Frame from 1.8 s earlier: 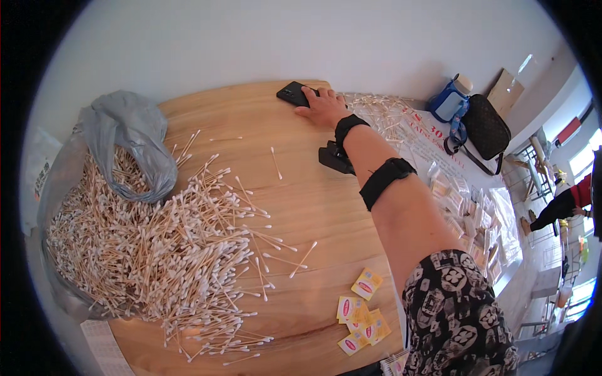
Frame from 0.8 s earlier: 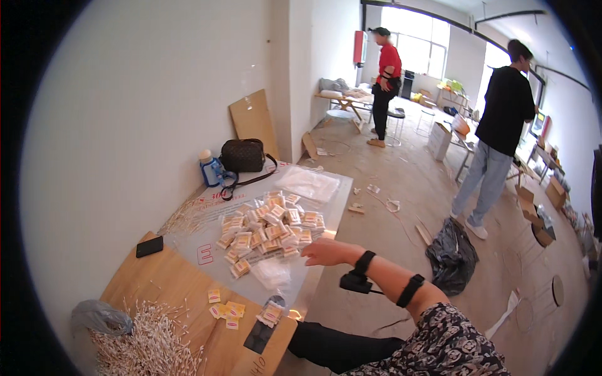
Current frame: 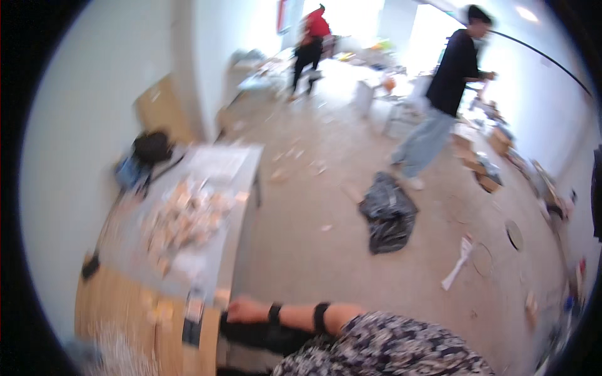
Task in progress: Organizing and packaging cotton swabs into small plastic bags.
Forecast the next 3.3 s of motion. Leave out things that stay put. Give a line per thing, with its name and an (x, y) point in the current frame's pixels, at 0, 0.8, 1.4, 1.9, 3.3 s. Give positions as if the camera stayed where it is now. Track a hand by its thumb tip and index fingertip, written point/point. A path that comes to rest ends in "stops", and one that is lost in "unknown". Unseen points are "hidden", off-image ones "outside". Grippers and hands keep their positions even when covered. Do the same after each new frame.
right hand: (234, 312)/(237, 309) (250, 332)/(231, 329) (252, 344)/(225, 323) (268, 344)/(235, 334) (242, 339)/(223, 326)

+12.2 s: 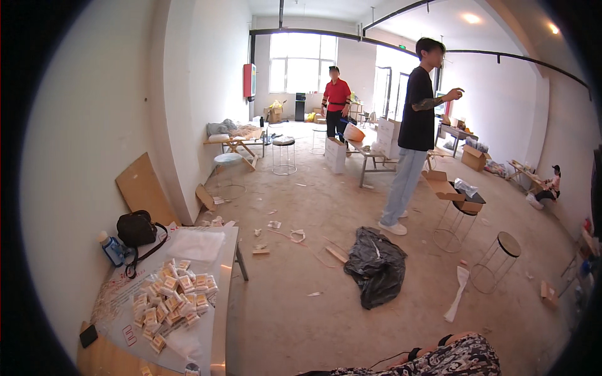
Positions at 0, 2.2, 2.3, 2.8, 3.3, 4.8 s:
right hand: (374, 364)/(374, 371) (369, 360)/(369, 371) (374, 363)/(372, 375) (361, 369)/outside (351, 369)/outside outside

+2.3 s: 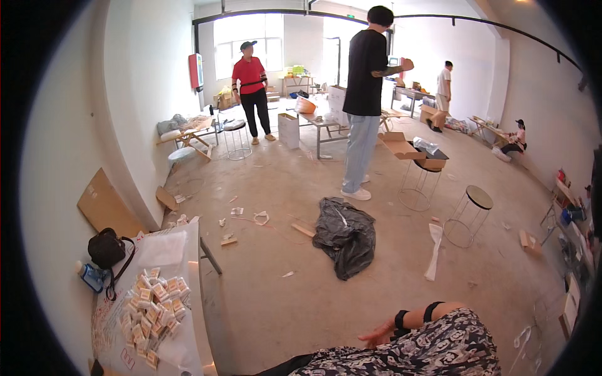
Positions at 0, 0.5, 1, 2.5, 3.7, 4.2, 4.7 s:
right hand: (358, 339)/(361, 350) (346, 346)/(355, 354) (337, 349)/(346, 356) outside/(272, 371) outside outside outside

